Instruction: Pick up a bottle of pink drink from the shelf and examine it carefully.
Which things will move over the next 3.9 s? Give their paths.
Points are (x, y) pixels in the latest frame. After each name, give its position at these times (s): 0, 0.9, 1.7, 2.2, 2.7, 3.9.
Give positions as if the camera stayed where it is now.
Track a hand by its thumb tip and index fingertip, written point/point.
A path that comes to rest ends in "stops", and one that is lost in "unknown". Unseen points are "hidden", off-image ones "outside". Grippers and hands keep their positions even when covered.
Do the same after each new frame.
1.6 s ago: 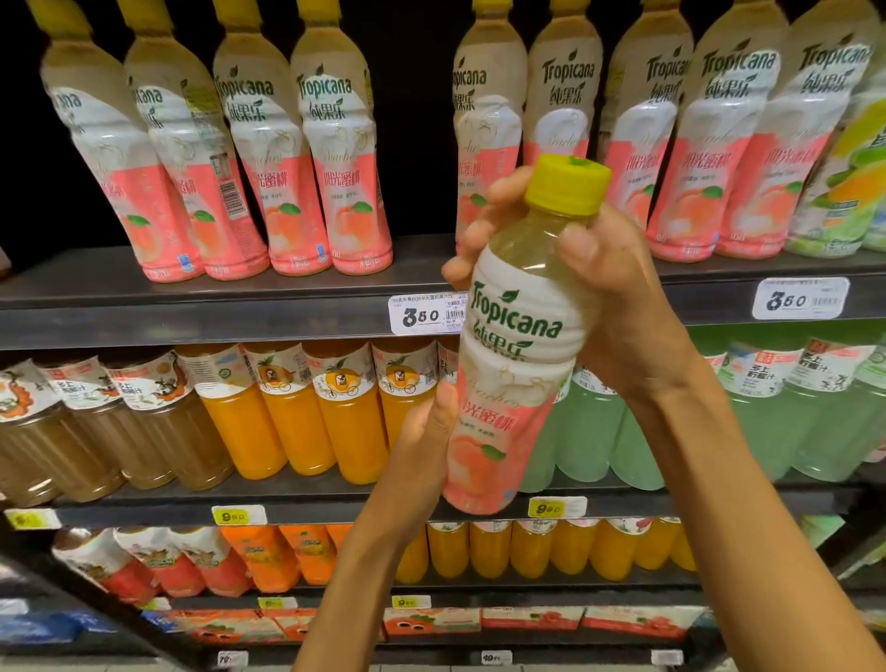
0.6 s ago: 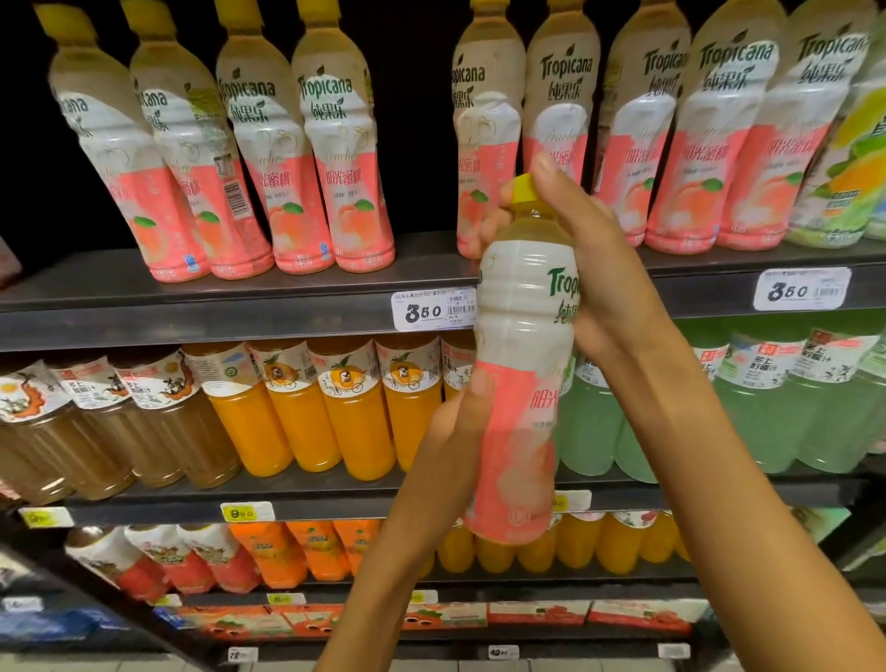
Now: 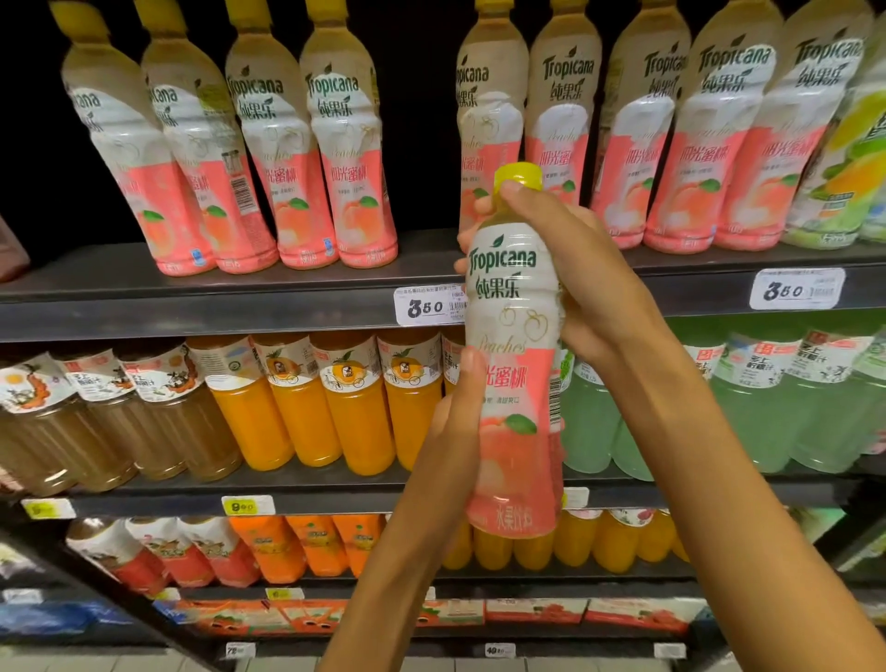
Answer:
pink Tropicana peach bottle: (514, 353) (455, 175) (421, 136) (414, 129) stops
pink Tropicana peach bottle: (490, 122) (490, 122) (490, 122) (490, 122) (482, 104) (511, 162)
left hand: (481, 362)/(549, 368) (491, 246)/(465, 185) (450, 222)/(400, 198) (440, 213)/(381, 182) (436, 237)/(397, 188) (522, 292)/(492, 237)
right hand: (495, 191)/(472, 213) (429, 51)/(421, 113) (406, 69)/(447, 23) (408, 97)/(449, 41) (424, 80)/(469, 50) (504, 87)/(510, 66)

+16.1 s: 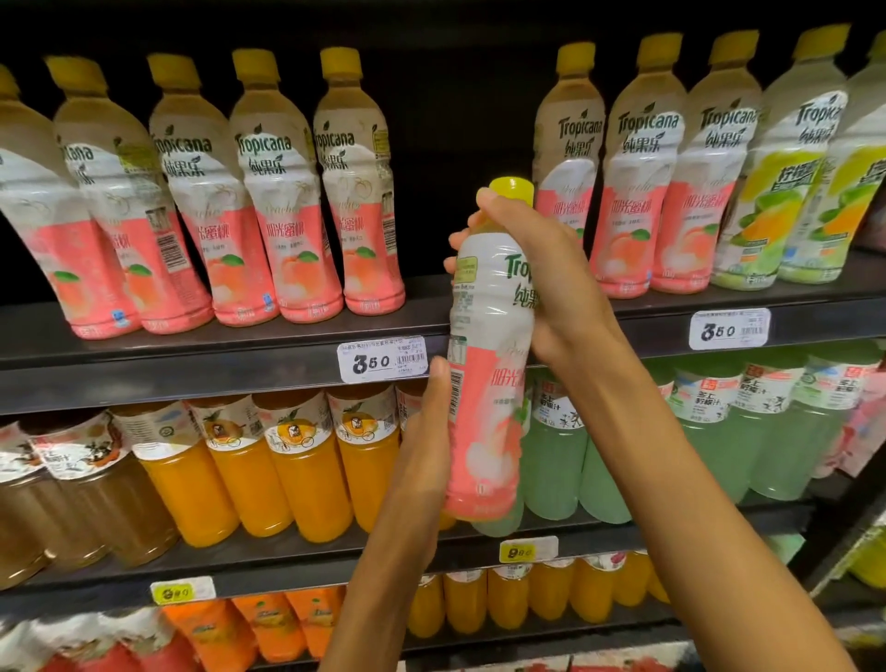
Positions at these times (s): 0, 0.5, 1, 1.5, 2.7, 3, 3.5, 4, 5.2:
pink Tropicana peach bottle: (491, 353) (496, 372) (484, 366) (513, 378) (481, 374) (482, 379) (481, 356) (485, 337) (491, 180)
left hand: (450, 370)/(515, 389) (461, 374)/(553, 432) (468, 371)/(532, 408) (500, 384)/(548, 413) (462, 377)/(518, 393) (454, 368)/(529, 400) (457, 379)/(523, 364) (528, 416)/(516, 373) (519, 260)/(494, 213)
right hand: (471, 205)/(465, 231) (489, 206)/(466, 232) (468, 213)/(443, 240) (499, 211)/(485, 239) (474, 204)/(445, 233) (474, 221)/(444, 261) (471, 229)/(436, 270) (483, 189)/(437, 209) (480, 71)/(485, 104)

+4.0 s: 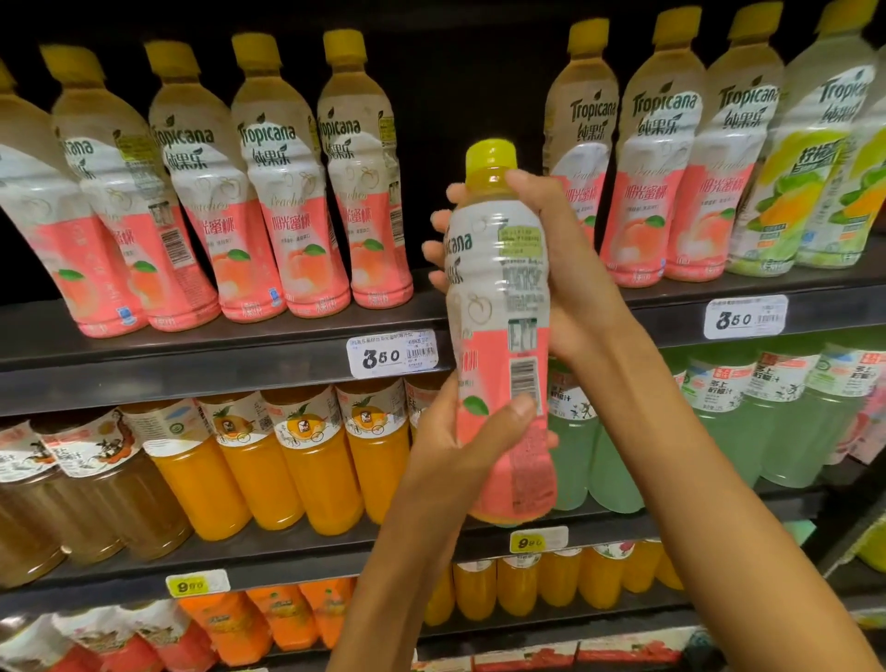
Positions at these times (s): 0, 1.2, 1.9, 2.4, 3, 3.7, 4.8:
pink Tropicana peach bottle: (501, 333) (505, 163) (495, 164) (492, 167) (516, 165) stops
pink Tropicana peach bottle: (577, 145) (577, 145) (577, 145) (577, 145) (577, 145) (598, 166) (635, 302)
left hand: (547, 413)/(532, 368) (530, 252)/(504, 203) (514, 248)/(490, 219) (515, 260)/(486, 229) (505, 235)/(448, 188) (594, 261)/(556, 204) (664, 304)/(644, 325)
right hand: (495, 179)/(448, 200) (490, 55)/(495, 89) (480, 108)/(518, 139) (484, 120)/(511, 150) (586, 55)/(595, 43) (570, 114)/(595, 73) (642, 129)/(591, 168)

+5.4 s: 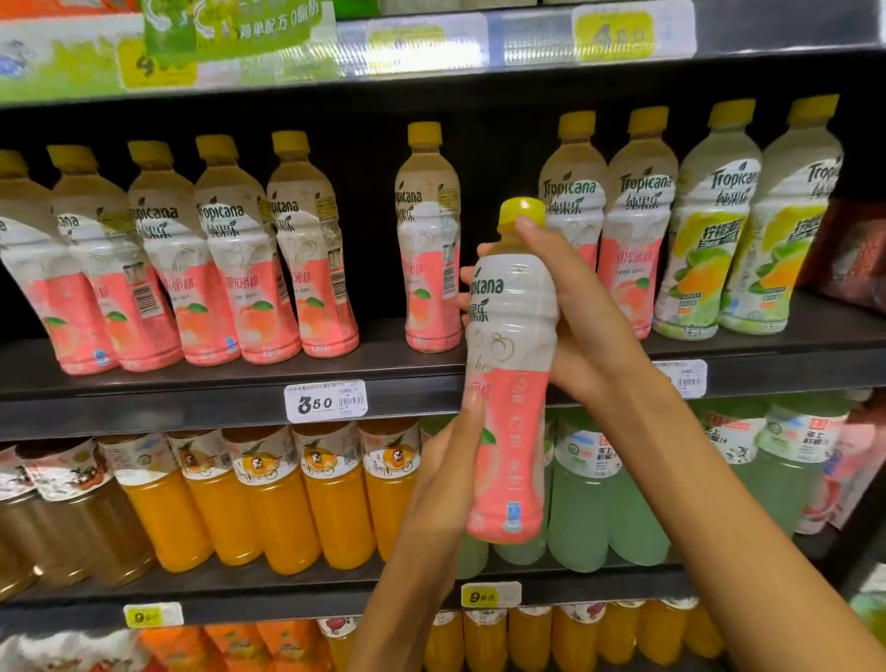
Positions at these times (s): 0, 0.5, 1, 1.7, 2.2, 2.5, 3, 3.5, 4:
pink Tropicana peach bottle: (509, 374) (525, 395) (530, 404) (518, 389) (533, 382) (529, 379) (527, 387) (536, 362) (518, 337)
left hand: (484, 402)/(536, 416) (481, 403)/(575, 445) (550, 453)/(563, 440) (517, 408)/(573, 418) (519, 403)/(568, 416) (495, 378)/(598, 406) (522, 379)/(611, 416) (557, 438)/(550, 413) (513, 431)/(487, 365)
right hand: (514, 228)/(474, 253) (513, 212)/(491, 255) (529, 231)/(487, 253) (525, 211)/(475, 234) (525, 205)/(504, 242) (505, 232)/(461, 249) (487, 277)/(478, 295) (539, 212)/(504, 213) (514, 317)/(501, 268)

